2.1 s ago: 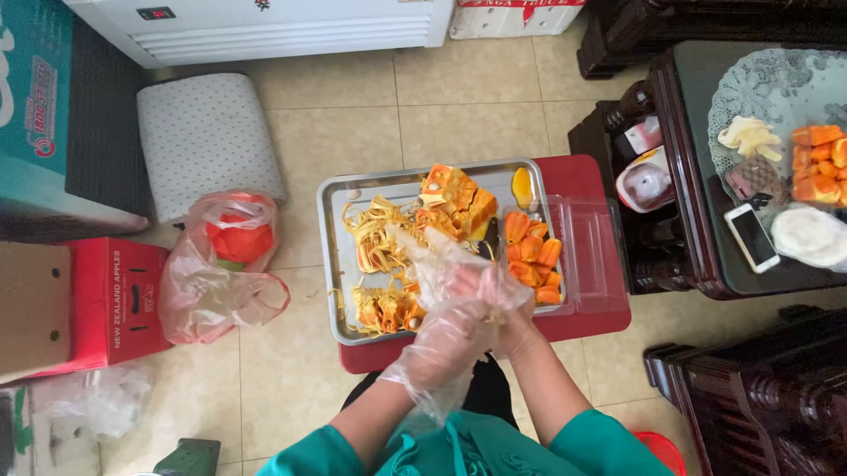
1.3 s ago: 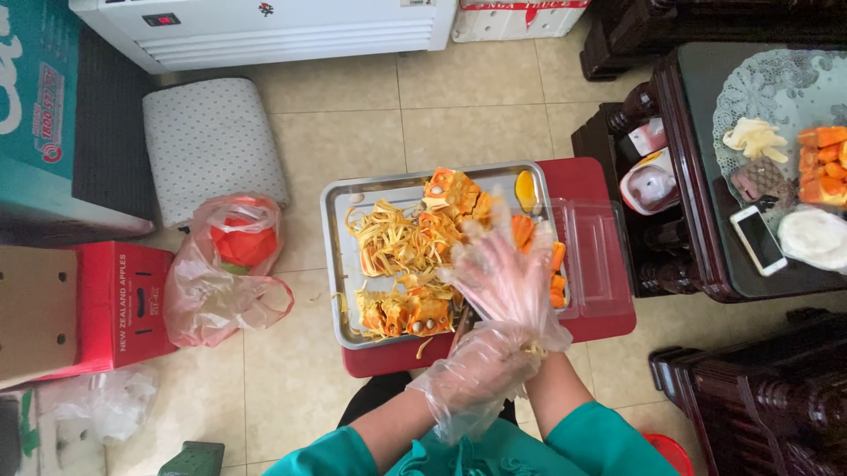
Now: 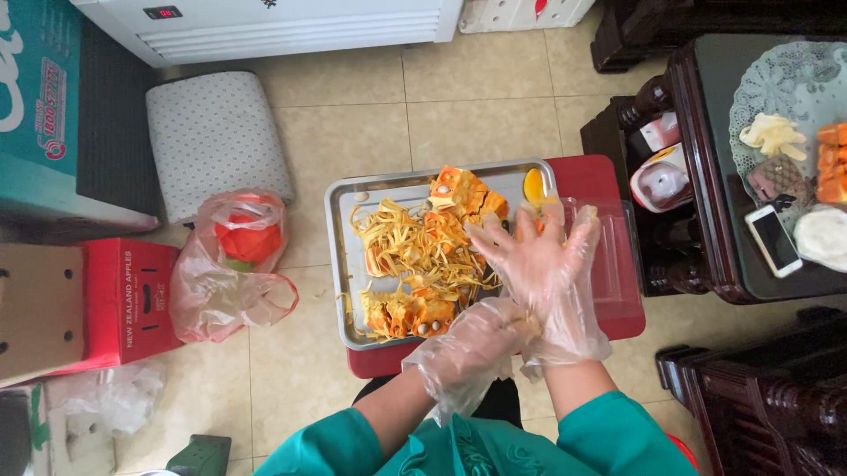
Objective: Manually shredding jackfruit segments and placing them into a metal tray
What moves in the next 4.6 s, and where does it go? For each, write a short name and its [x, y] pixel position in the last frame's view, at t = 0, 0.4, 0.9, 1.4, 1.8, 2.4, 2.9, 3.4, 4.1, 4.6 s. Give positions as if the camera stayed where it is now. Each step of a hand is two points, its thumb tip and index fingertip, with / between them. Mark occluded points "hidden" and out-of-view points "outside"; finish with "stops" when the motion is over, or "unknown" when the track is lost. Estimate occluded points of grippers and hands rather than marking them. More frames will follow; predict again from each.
small orange jackfruit pod: [377, 262] [377, 262] [377, 262] [375, 264] [375, 263] [367, 262] [381, 273] [394, 279] [411, 296] [413, 295]
left hand: [540, 337]/[542, 343] [562, 339]/[556, 358] [357, 332]/[313, 320] [391, 380]/[379, 368] [365, 345]/[333, 330] [354, 316]/[354, 306] [378, 288]/[366, 284] [393, 284]/[387, 263] [405, 317]/[403, 283] [404, 317]/[401, 285]
right hand: [599, 216]/[549, 203] [577, 206]/[565, 192] [494, 286]/[495, 244] [366, 276]/[386, 275] [368, 274]/[385, 264] [353, 273]/[374, 263] [384, 284]/[390, 272] [410, 301]/[410, 288] [436, 313]/[428, 301] [434, 306]/[438, 304]

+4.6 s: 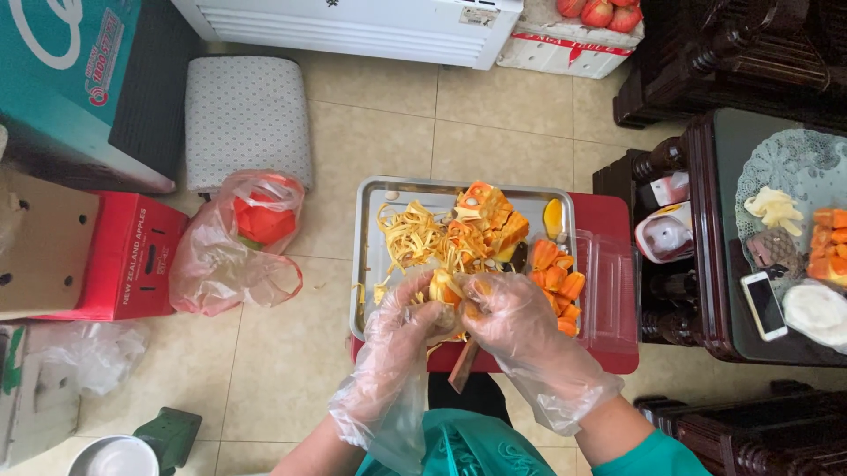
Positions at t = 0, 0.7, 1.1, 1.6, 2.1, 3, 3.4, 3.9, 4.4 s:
small orange jackfruit pod: [445, 288] [438, 283] [430, 286] [437, 278] [453, 284] [450, 277] [454, 285] [452, 289] [463, 275]
left hand: [438, 305]/[437, 276] [468, 298]/[463, 263] [443, 290]/[439, 256] [454, 277]/[447, 242] [459, 289]/[461, 248] [469, 287]/[454, 262] [450, 286]/[452, 264] [449, 301]/[460, 267] [475, 301]/[446, 235]
right hand: [466, 300]/[470, 299] [471, 289]/[465, 295] [498, 271]/[483, 268] [481, 282]/[478, 254] [482, 286]/[476, 269] [485, 292]/[477, 276] [487, 305]/[482, 291] [466, 289]/[467, 289] [484, 268]/[479, 265]

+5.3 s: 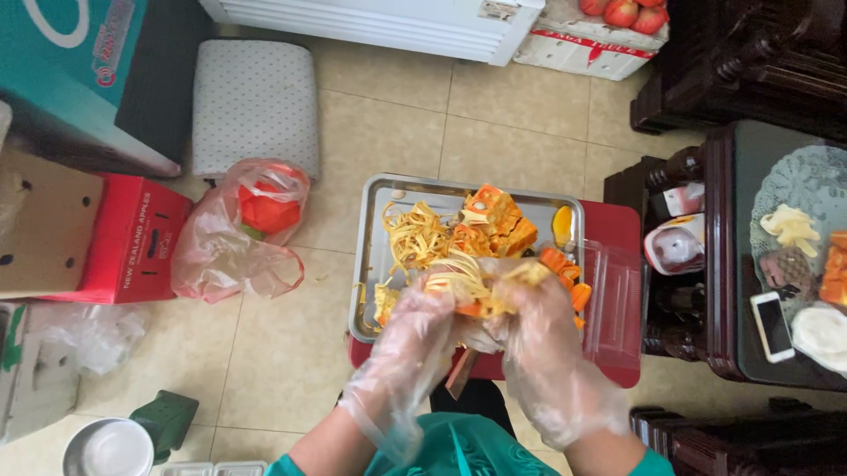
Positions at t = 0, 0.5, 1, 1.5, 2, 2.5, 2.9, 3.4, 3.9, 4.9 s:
small orange jackfruit pod: [458, 290] [452, 287] [452, 322] [422, 307] [397, 293] [437, 288] [507, 345] [566, 320] stops
left hand: [463, 297]/[465, 273] [487, 304]/[470, 274] [470, 343]/[472, 296] [430, 288]/[427, 297] [419, 312]/[408, 269] [381, 335]/[436, 319] [474, 344]/[469, 324] [434, 250]/[419, 249] [394, 252]/[402, 250] [326, 280]/[324, 281]
right hand: [499, 285]/[494, 271] [480, 300]/[461, 284] [485, 302]/[471, 282] [502, 308]/[493, 291] [471, 304]/[484, 263] [456, 298]/[459, 265] [515, 345]/[501, 325] [554, 327]/[570, 320] [590, 295]/[586, 312] [441, 344]/[453, 346]

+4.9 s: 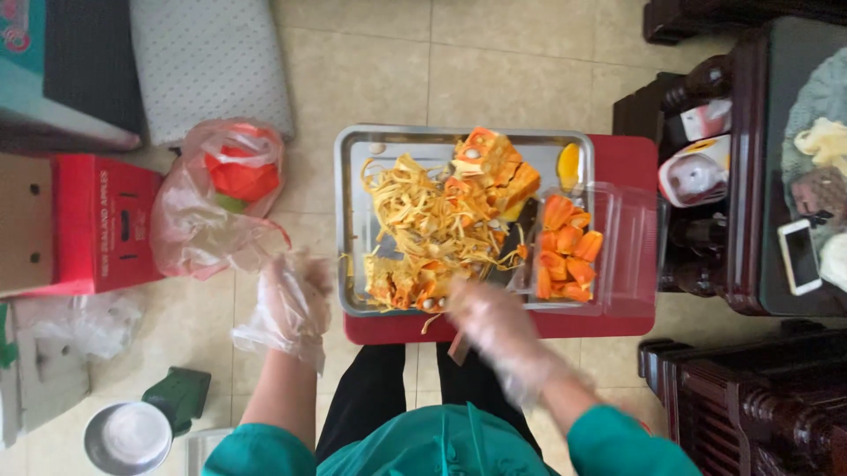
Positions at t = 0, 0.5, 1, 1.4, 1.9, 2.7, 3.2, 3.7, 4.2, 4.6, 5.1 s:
fibrous cluster of jackfruit pods: [388, 282] [379, 277] [388, 266] [404, 263] [404, 252] [411, 252] [413, 248] [410, 250] [406, 258] [421, 249] [420, 253]
jackfruit chunk with exposed seeds: [430, 291] [401, 285] [422, 287] [426, 275] [442, 269] [444, 273] [449, 273] [446, 288] [452, 288] stops
left hand: [304, 254]/[302, 255] [399, 305]/[391, 294] [413, 294]/[394, 282] [396, 257]/[386, 258] [434, 265]/[366, 246] [444, 260]/[371, 245] [437, 259]/[378, 258] [430, 250]/[393, 241] [396, 261]/[389, 261] [454, 256]/[388, 223] [428, 255]/[417, 252]
right hand: [434, 318]/[448, 319] [398, 285]/[402, 283] [423, 280]/[420, 254] [425, 277]/[426, 257] [446, 273]/[452, 236] [447, 289]/[442, 259] [446, 280]/[452, 257] [446, 301]/[450, 281] [452, 304]/[449, 280] [449, 296]/[443, 274] [455, 296]/[449, 280]

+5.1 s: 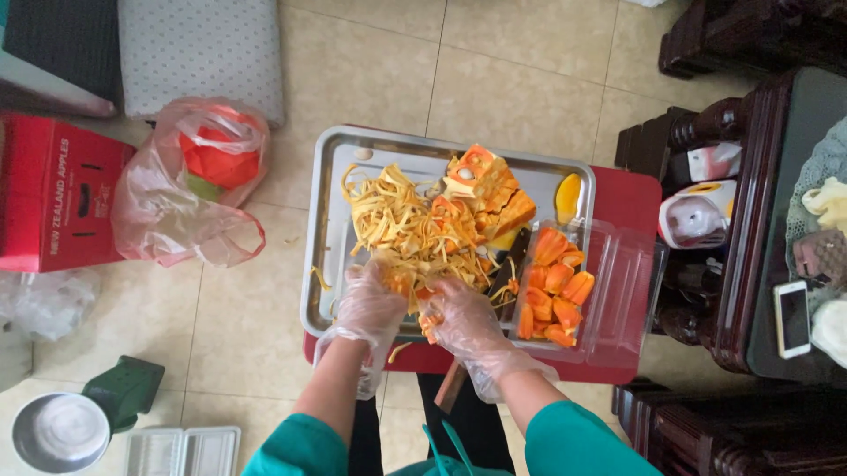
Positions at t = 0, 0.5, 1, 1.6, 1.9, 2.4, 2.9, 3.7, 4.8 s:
fibrous cluster of jackfruit pods: [398, 276] [379, 285] [310, 303] [396, 329] [412, 350] [413, 325] [387, 279] [392, 280] [390, 298]
jackfruit chunk with exposed seeds: [430, 316] [429, 312] [425, 311] [425, 404] stops
left hand: [407, 282]/[396, 277] [379, 314]/[376, 273] [286, 309]/[294, 316] [409, 373]/[388, 256] [411, 379]/[405, 259] [419, 408]/[403, 240] [406, 342]/[347, 207] [442, 347]/[360, 230] [382, 325]/[379, 226]
right hand: [432, 326]/[428, 308] [432, 328]/[428, 305] [428, 323]/[425, 310] [421, 341]/[428, 312] [446, 361]/[448, 347] [496, 319]/[483, 299] [497, 334]/[519, 285] [519, 320]/[516, 271] [448, 326]/[455, 321]

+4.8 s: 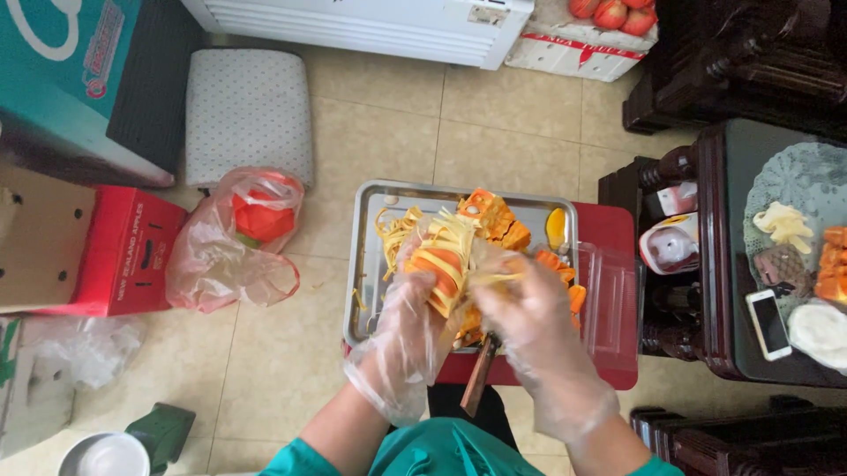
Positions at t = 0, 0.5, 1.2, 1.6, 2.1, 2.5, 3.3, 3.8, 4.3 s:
fibrous cluster of jackfruit pods: [439, 264] [445, 269] [442, 273] [447, 270] [451, 274] [441, 269] [446, 278] [455, 280] [482, 269]
left hand: [439, 273]/[427, 224] [460, 277]/[436, 221] [461, 285]/[439, 231] [466, 288]/[429, 234] [473, 298]/[440, 235] [447, 294]/[417, 234] [440, 310]/[441, 215] [449, 309]/[476, 234] [457, 289]/[442, 253]
right hand: [478, 282]/[481, 281] [481, 289]/[473, 276] [482, 290]/[482, 285] [482, 289]/[481, 287] [477, 285]/[473, 290] [479, 281]/[483, 259] [487, 300]/[480, 241] [491, 302]/[488, 236] [488, 294]/[510, 244]

